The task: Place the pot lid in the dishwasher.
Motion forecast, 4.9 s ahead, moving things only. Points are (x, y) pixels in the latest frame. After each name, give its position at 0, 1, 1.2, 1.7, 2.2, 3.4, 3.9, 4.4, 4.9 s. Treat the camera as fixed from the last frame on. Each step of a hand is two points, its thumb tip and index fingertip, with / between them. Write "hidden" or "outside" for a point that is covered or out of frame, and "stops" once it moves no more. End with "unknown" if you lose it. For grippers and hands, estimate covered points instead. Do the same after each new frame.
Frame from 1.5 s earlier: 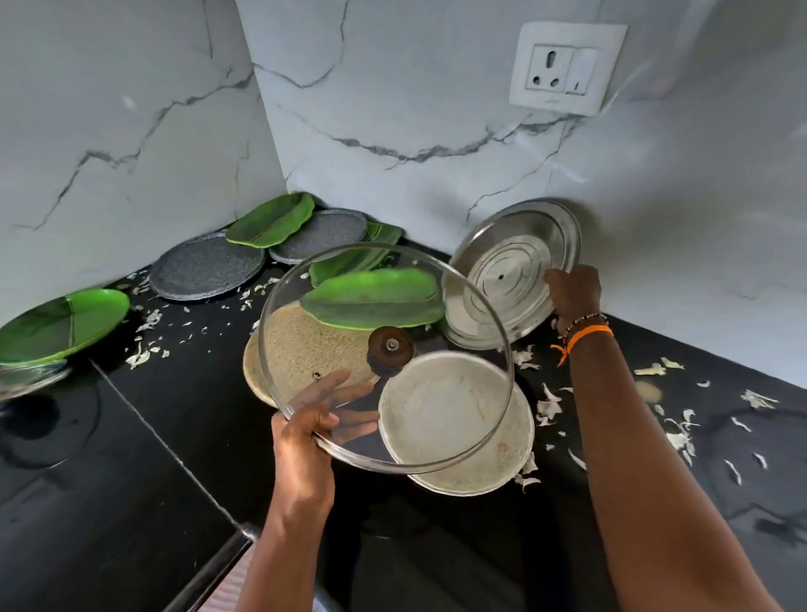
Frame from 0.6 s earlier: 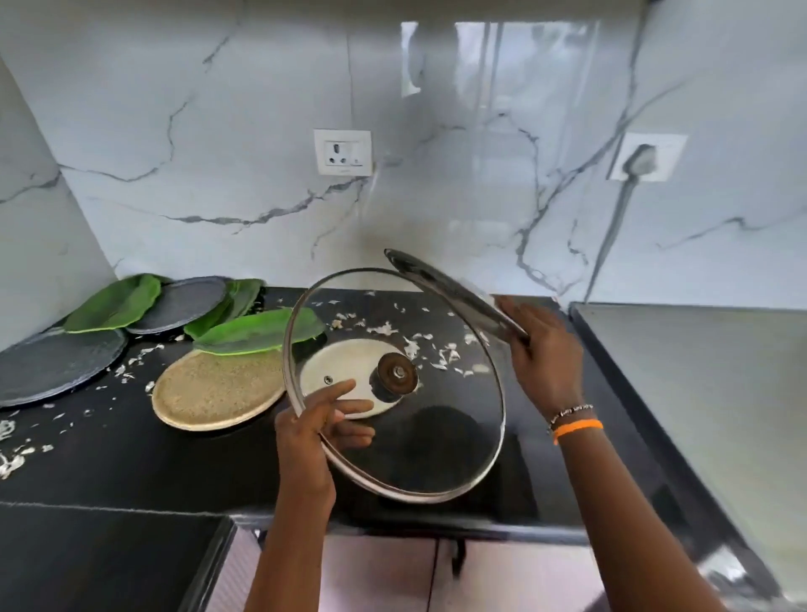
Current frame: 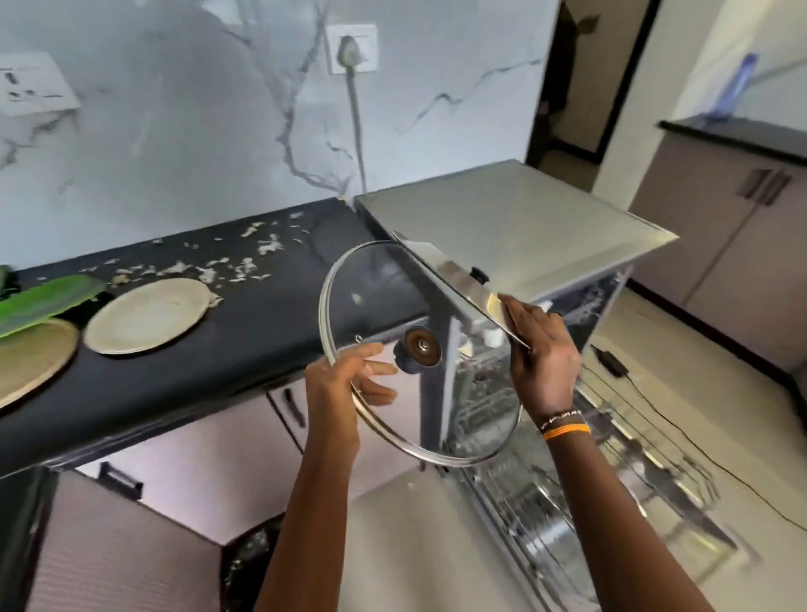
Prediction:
large glass lid with brown knob: (422, 353) (651, 443) (631, 452) (631, 473) (630, 485) (722, 406) (683, 428) (681, 430) (674, 440)
steel pot lid: (464, 290) (717, 452) (688, 461) (641, 470) stops
left hand: (366, 361)/(389, 350) (639, 440)/(636, 443) (633, 456)/(623, 459) (637, 478)/(632, 477) (639, 505)/(627, 493) (698, 472)/(672, 449) (682, 470)/(673, 452) stops
right hand: (518, 331)/(508, 292) (780, 466)/(769, 463) (734, 462)/(726, 464) (679, 477)/(673, 467) (678, 464)/(685, 460) (754, 426)/(746, 403) (716, 441)/(699, 419) (716, 445)/(692, 417) (713, 460)/(690, 431)

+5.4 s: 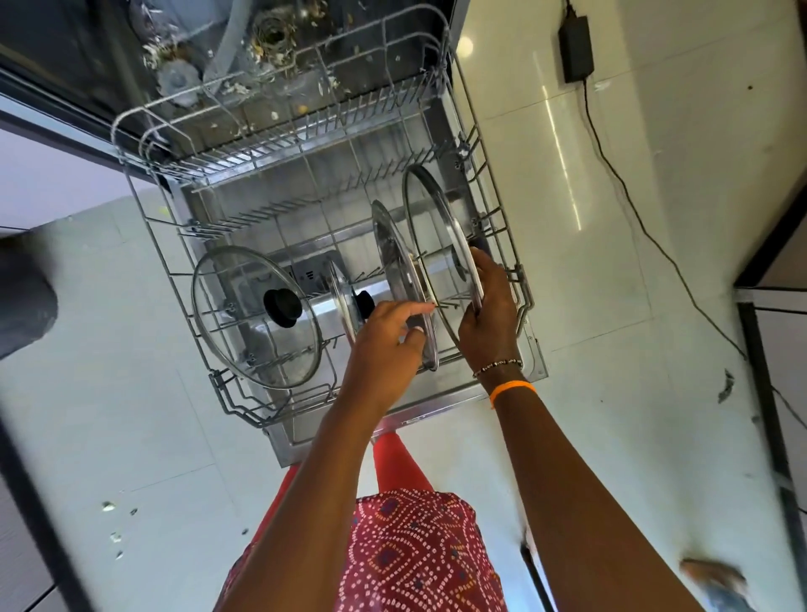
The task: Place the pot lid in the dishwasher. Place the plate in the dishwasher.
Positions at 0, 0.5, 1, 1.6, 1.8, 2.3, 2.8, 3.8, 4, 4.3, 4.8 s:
large glass lid with brown knob: (444, 250) (452, 266) stops
steel pot lid: (403, 278) (391, 298) stops
left hand: (417, 324)/(439, 300) (360, 343)/(382, 320) (26, 476)/(20, 447) outside unknown
right hand: (475, 316)/(474, 252) (432, 334)/(422, 307) (66, 422)/(62, 412) outside unknown

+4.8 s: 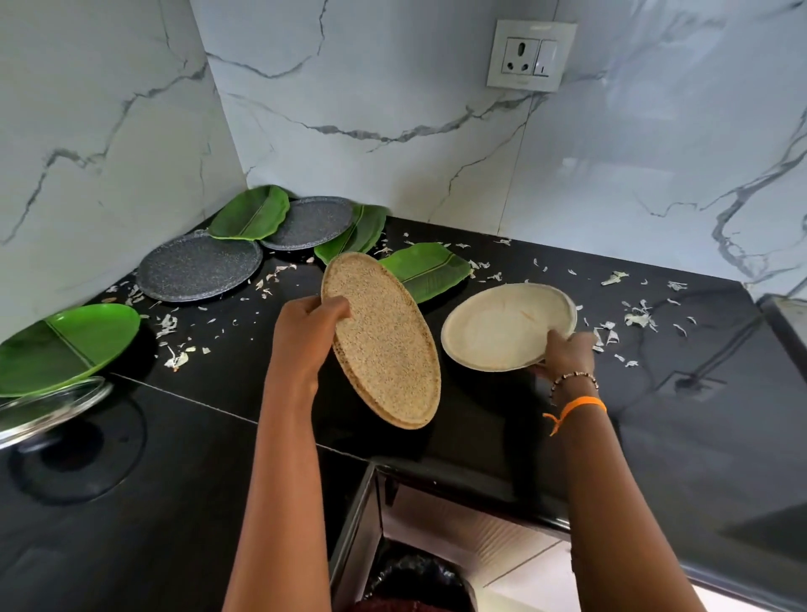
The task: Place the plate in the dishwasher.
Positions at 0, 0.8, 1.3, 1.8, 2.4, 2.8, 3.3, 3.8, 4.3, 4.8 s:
tan speckled plate: (381, 339) (418, 362) outside outside outside outside outside outside outside outside
off-white round plate: (508, 327) (542, 342) outside outside outside outside outside outside outside outside
left hand: (349, 305)/(349, 304) (385, 329)/(377, 343) outside outside outside outside outside outside outside outside
right hand: (547, 334)/(562, 340) (604, 352)/(608, 323) outside outside outside outside outside outside outside outside

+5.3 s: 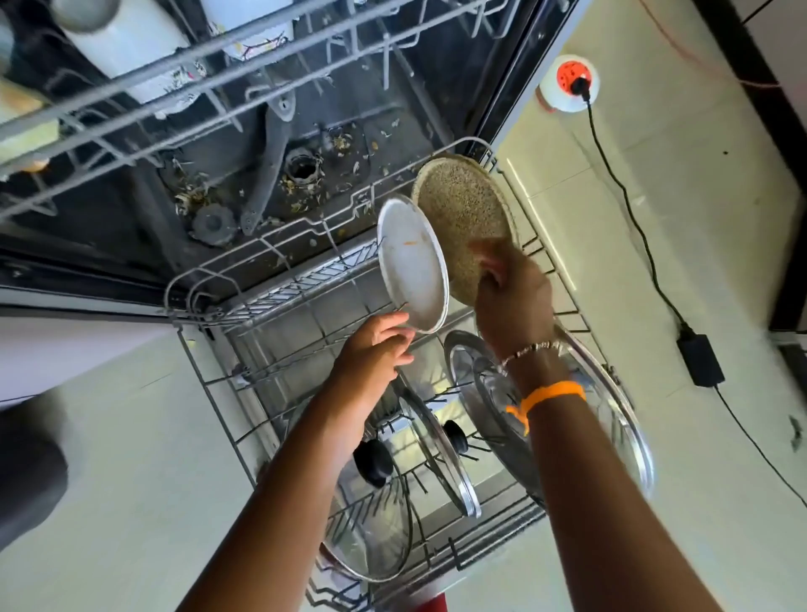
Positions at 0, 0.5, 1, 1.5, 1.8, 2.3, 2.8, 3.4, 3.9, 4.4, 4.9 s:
left hand: (404, 332)/(414, 311) (329, 468)/(352, 452) outside unknown
right hand: (496, 277)/(474, 241) (413, 474)/(378, 448) outside unknown

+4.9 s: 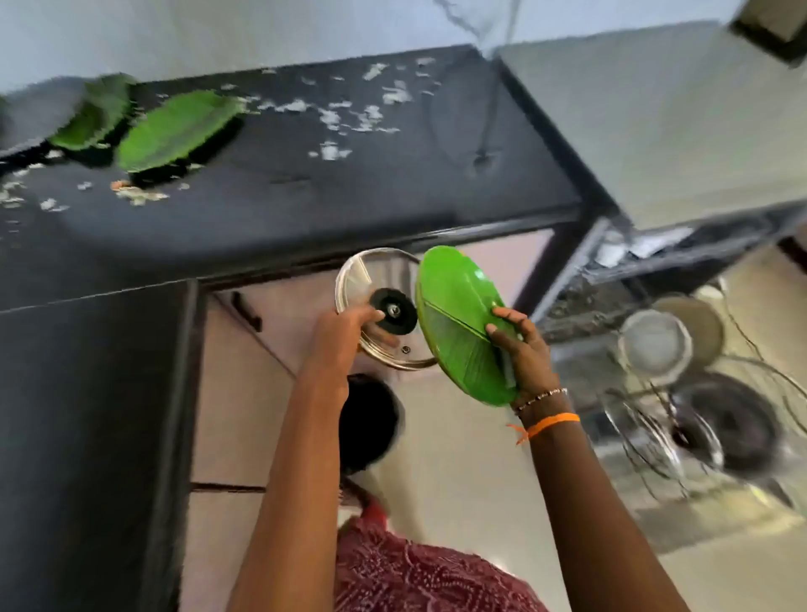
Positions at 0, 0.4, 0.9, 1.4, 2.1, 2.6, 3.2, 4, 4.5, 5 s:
round green plate: (468, 324) (677, 421) (751, 385) (708, 364) (628, 337) (602, 338) (601, 355) (611, 366) stops
small glass lid with black knob: (388, 308) (613, 392) (683, 353) (640, 366) (609, 364) (593, 369) (600, 375) (657, 448) (637, 458) (618, 454)
left hand: (383, 315)/(397, 319) (603, 400)/(611, 402) (677, 361)/(675, 361) (642, 374)/(641, 379) (611, 370)/(606, 366) (597, 375)/(592, 368) (601, 387)/(596, 371) (639, 456)/(629, 451) (613, 461)/(612, 458) (593, 468)/(594, 464)
right hand: (483, 332)/(492, 314) (703, 445)/(753, 440) (769, 418)/(777, 395) (734, 376)/(726, 369) (637, 350)/(640, 340) (607, 357)/(610, 336) (612, 373)/(610, 364) (687, 448)/(661, 417) (660, 483)/(635, 443) (625, 477)/(607, 437)

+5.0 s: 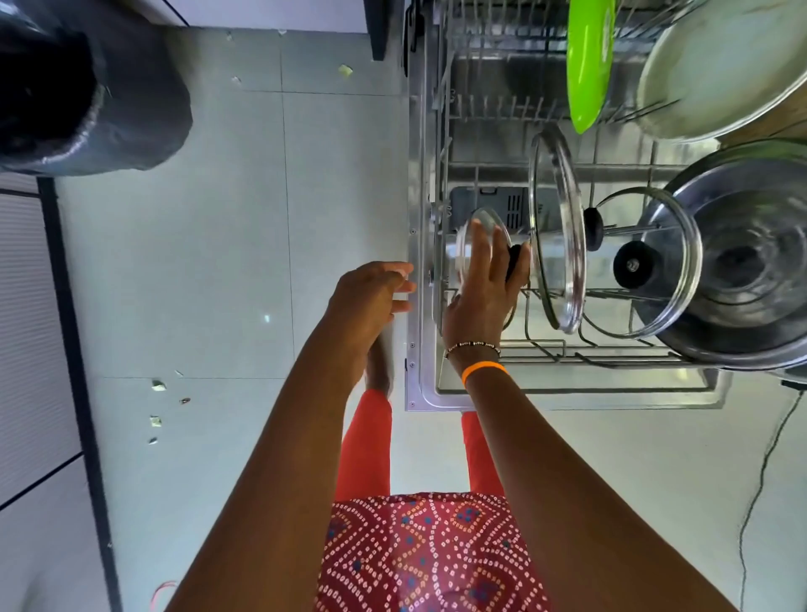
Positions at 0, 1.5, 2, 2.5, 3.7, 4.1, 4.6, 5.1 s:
small glass lid with black knob: (484, 259) (505, 233) (507, 236) (510, 260) (503, 260) (487, 253) (470, 265) (481, 264)
medium glass lid with black knob: (557, 230) (557, 230) (557, 230) (557, 230) (557, 230) (557, 230) (484, 186) (504, 175)
left hand: (395, 272)/(412, 264) (449, 250)/(464, 249) (476, 263)/(482, 249) (498, 274)/(528, 263) (427, 270)/(441, 254) (483, 257)/(478, 245) (469, 253)/(469, 262) (483, 257)/(495, 255)
right hand: (475, 300)/(481, 221) (503, 263)/(529, 211) (500, 268)/(535, 213) (523, 312)/(538, 245) (510, 307)/(538, 256) (489, 294)/(519, 241) (474, 256)/(520, 181) (517, 248)/(533, 177)

